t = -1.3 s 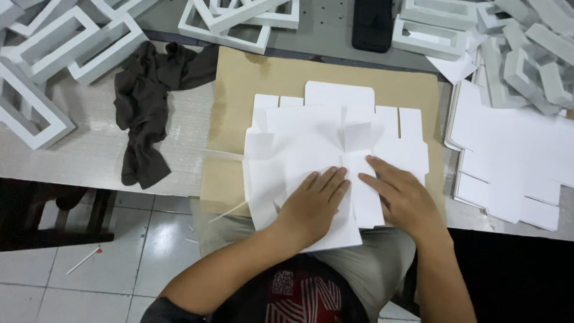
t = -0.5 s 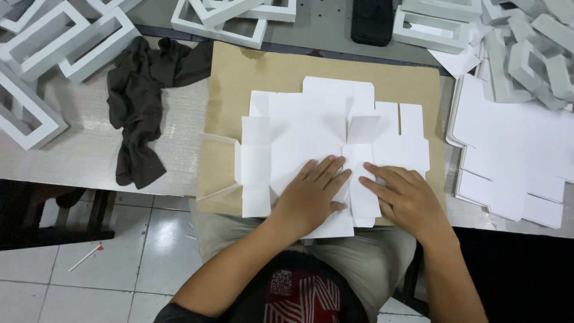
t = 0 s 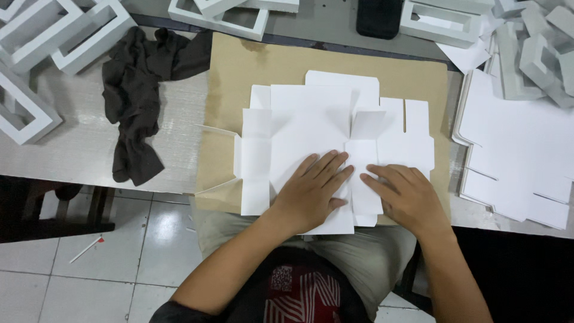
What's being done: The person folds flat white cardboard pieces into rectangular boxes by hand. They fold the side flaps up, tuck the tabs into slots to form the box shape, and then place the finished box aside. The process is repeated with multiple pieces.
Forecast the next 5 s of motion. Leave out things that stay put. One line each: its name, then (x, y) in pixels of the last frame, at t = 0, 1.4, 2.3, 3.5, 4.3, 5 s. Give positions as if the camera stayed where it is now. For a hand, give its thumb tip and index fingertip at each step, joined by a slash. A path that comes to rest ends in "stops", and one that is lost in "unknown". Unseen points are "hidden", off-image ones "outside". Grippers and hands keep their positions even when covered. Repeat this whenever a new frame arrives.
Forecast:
left hand: (346, 200)/(351, 169) (342, 200)/(351, 169) (309, 247)/(331, 228) (270, 152)/(277, 134) (285, 140)/(288, 137) (284, 138)/(283, 126)
right hand: (383, 181)/(362, 177) (366, 167)/(366, 161) (376, 172)/(372, 167) (374, 148)/(366, 134) (349, 143)/(350, 144) (343, 151)/(366, 118)

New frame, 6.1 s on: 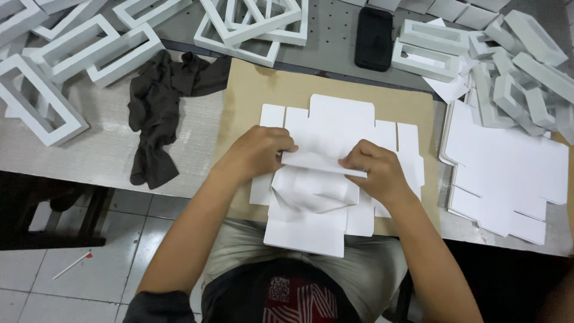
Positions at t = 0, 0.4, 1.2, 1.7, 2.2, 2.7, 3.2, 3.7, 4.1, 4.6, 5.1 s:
white cardboard folding box: (314, 188) (314, 188) (316, 189) (325, 186) (324, 188) (328, 183) (329, 191) (324, 192) (329, 190) (324, 190) (330, 191)
left hand: (288, 159)/(292, 153) (282, 179)/(290, 156) (291, 157)/(298, 158) (310, 162)/(311, 166) (307, 158)/(313, 158) (312, 156)/(316, 158) (315, 163)/(315, 170) (308, 164)/(313, 163) (295, 169)/(299, 167) (303, 157)/(300, 144) (307, 164)/(310, 146)
right hand: (341, 166)/(346, 168) (349, 178)/(344, 172) (359, 166)/(345, 160) (345, 186)/(362, 146) (353, 192)/(369, 135) (362, 187)/(373, 137) (362, 178)/(358, 147) (360, 173)/(354, 148) (365, 166)/(362, 154) (363, 169)/(350, 157) (368, 171)/(363, 159)

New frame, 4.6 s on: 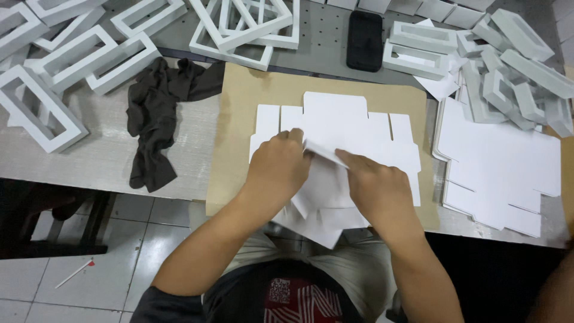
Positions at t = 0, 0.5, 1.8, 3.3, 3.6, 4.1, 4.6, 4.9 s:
left hand: (297, 155)/(294, 143) (301, 162)/(303, 145) (289, 164)/(291, 145) (296, 152)/(298, 143) (295, 155)/(297, 145) (290, 162)/(292, 158) (305, 160)/(308, 160) (322, 165)/(320, 166)
right hand: (356, 166)/(342, 154) (360, 167)/(355, 155) (344, 160)/(341, 151) (345, 166)/(340, 156) (344, 166)/(339, 159) (339, 171)/(329, 164) (346, 174)/(341, 167) (351, 175)/(345, 169)

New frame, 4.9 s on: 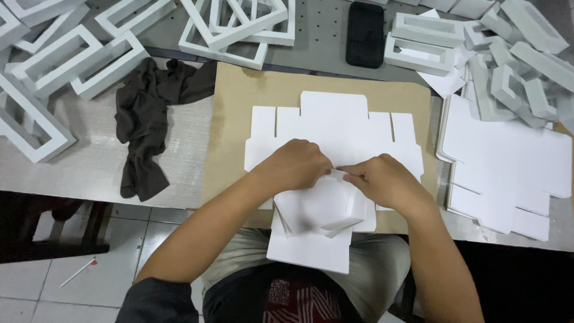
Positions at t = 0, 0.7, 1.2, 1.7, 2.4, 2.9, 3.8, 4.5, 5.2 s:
white cardboard folding box: (317, 205) (316, 205) (318, 206) (318, 205) (315, 204) (317, 160) (331, 185) (331, 187) (327, 197)
left hand: (320, 170)/(317, 171) (298, 165)/(297, 168) (325, 166)/(323, 167) (302, 165)/(307, 170) (305, 163)/(308, 161) (278, 156)/(289, 96) (298, 167)/(302, 173) (300, 168)/(286, 138) (291, 170)/(309, 163)
right hand: (350, 182)/(344, 175) (353, 181)/(348, 174) (352, 182)/(349, 175) (354, 182)/(348, 174) (356, 179)/(350, 173) (437, 180)/(420, 183) (358, 174)/(353, 177) (353, 184)/(386, 148) (348, 191)/(360, 194)

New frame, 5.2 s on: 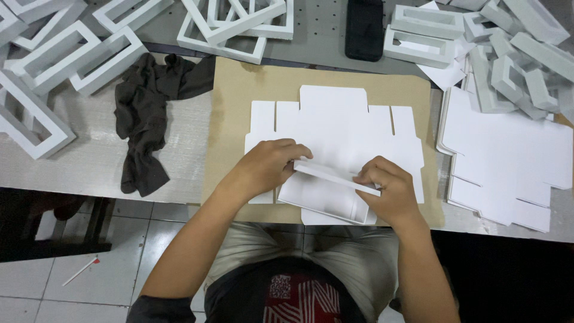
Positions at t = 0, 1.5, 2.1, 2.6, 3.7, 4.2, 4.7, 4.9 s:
left hand: (292, 162)/(310, 155) (295, 190)/(294, 161) (292, 183)/(295, 156) (293, 204)/(295, 163) (304, 183)/(308, 170) (296, 171)/(305, 165) (299, 172)/(307, 164) (294, 173)/(304, 164)
right hand: (350, 182)/(361, 185) (359, 204)/(353, 194) (357, 195)/(352, 189) (359, 199)/(359, 177) (347, 212)/(348, 177) (359, 189)/(355, 177) (354, 183)/(356, 175) (352, 181)/(355, 185)

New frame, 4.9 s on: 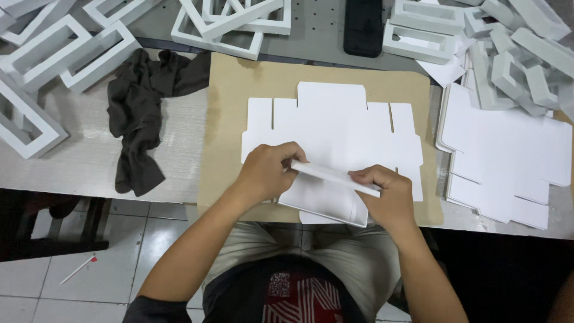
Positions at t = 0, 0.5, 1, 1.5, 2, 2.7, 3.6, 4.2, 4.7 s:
white cardboard folding box: (327, 192) (325, 196) (327, 196) (330, 199) (331, 198) (333, 189) (330, 184) (328, 180) (328, 186)
left hand: (292, 172)/(302, 163) (299, 217)/(301, 177) (294, 170)/(301, 171) (327, 175)/(322, 177) (304, 166)/(298, 173) (313, 172)/(322, 165) (298, 176)/(310, 156) (301, 155)/(297, 137) (296, 153)/(297, 143)
right hand: (351, 180)/(353, 183) (356, 199)/(351, 196) (358, 190)/(350, 177) (359, 187)/(356, 176) (348, 182)/(346, 177) (354, 180)/(372, 142) (365, 167)/(360, 149) (358, 171)/(346, 156) (356, 176)/(348, 161)

